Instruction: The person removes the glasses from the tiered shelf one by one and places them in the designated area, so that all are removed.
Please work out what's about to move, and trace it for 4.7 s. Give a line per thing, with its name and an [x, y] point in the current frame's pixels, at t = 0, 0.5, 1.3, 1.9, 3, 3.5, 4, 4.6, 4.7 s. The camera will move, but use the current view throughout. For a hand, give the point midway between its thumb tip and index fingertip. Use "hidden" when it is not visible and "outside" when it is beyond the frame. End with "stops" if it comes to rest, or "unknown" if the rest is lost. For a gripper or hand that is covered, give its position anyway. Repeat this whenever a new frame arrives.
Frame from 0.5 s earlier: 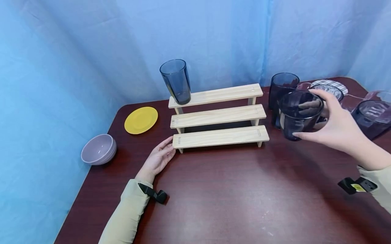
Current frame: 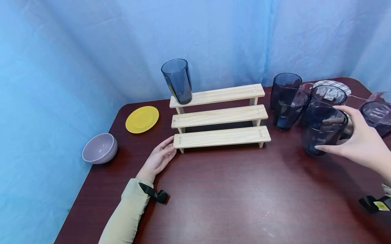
dark blue glass tumbler: [323, 131] [330, 134] [336, 132] [336, 130] [336, 128] [339, 125] stops
right hand: [328, 128] [333, 130] [344, 129] [345, 126] [345, 124] unknown

